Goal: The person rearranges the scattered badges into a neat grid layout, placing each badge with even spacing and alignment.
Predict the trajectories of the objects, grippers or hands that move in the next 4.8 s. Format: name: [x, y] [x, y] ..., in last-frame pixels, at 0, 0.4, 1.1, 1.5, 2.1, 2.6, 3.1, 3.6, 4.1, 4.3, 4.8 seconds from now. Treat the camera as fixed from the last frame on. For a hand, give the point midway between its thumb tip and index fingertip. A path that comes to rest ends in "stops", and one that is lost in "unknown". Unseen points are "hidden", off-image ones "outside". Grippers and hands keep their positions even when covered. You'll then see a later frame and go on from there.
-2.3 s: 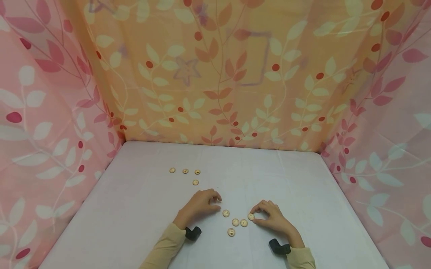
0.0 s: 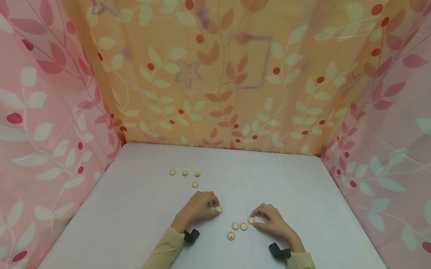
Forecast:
round gold badge: [219, 209] [212, 203] [201, 194] [194, 190] [186, 186] [184, 184] stops
left hand: [218, 211] [210, 205] [199, 197] [192, 193] [184, 187] [181, 185] stops

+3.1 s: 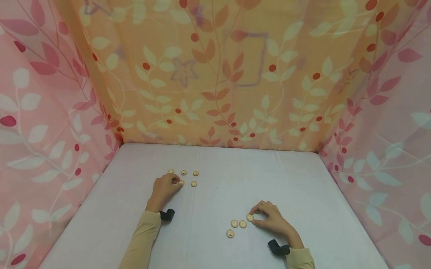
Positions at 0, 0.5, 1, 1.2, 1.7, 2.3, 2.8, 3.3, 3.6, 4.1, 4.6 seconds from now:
left hand: [179, 184] [179, 184] [179, 185] [179, 184] [179, 185] [181, 185] [189, 189] [199, 193] [205, 197] [214, 203] [222, 214]

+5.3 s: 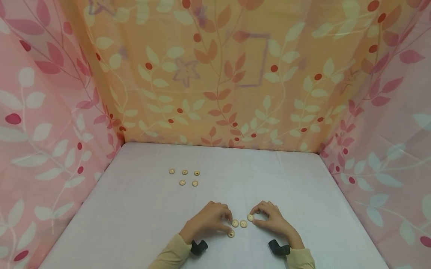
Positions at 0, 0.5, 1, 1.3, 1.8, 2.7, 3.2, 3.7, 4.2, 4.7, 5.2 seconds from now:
round gold badge with dark mark: [231, 234] [231, 233] [231, 233] [231, 234] [228, 232] [213, 215] [205, 206] [198, 198] [188, 191] [179, 187] [171, 185]
left hand: [231, 230] [230, 235] [230, 237] [230, 237] [226, 234] [212, 217] [203, 208] [197, 200] [187, 194] [177, 190] [169, 187]

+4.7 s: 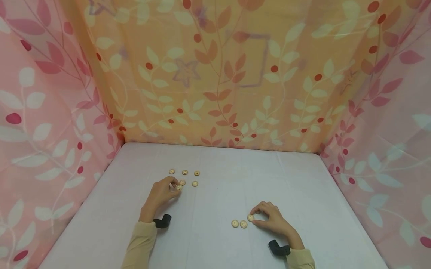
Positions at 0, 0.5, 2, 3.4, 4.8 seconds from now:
round gold badge with dark mark: [179, 188] [171, 185] [169, 182] stops
left hand: [177, 190] [169, 187] [166, 184] [175, 182] [209, 194]

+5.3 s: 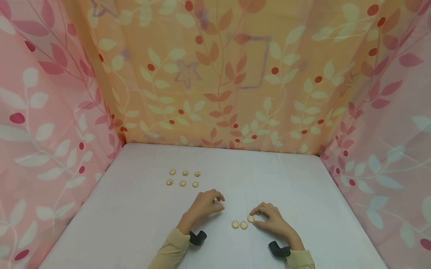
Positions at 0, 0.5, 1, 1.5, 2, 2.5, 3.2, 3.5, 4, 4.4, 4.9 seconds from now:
round gold badge: [235, 224] [235, 224] [235, 224] [235, 224] [234, 223] [229, 218] [218, 210] [211, 205] [203, 201] [197, 199] [194, 198]
left hand: [223, 206] [232, 217] [236, 223] [235, 227] [235, 226] [229, 220] [217, 211] [210, 207] [202, 203] [197, 200] [193, 199]

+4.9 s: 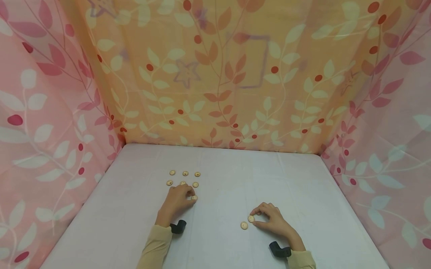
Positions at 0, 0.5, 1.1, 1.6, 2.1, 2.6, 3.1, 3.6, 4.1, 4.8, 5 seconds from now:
left hand: [193, 199] [193, 199] [193, 199] [199, 200] [208, 204] [221, 211] [231, 218] [242, 226] stops

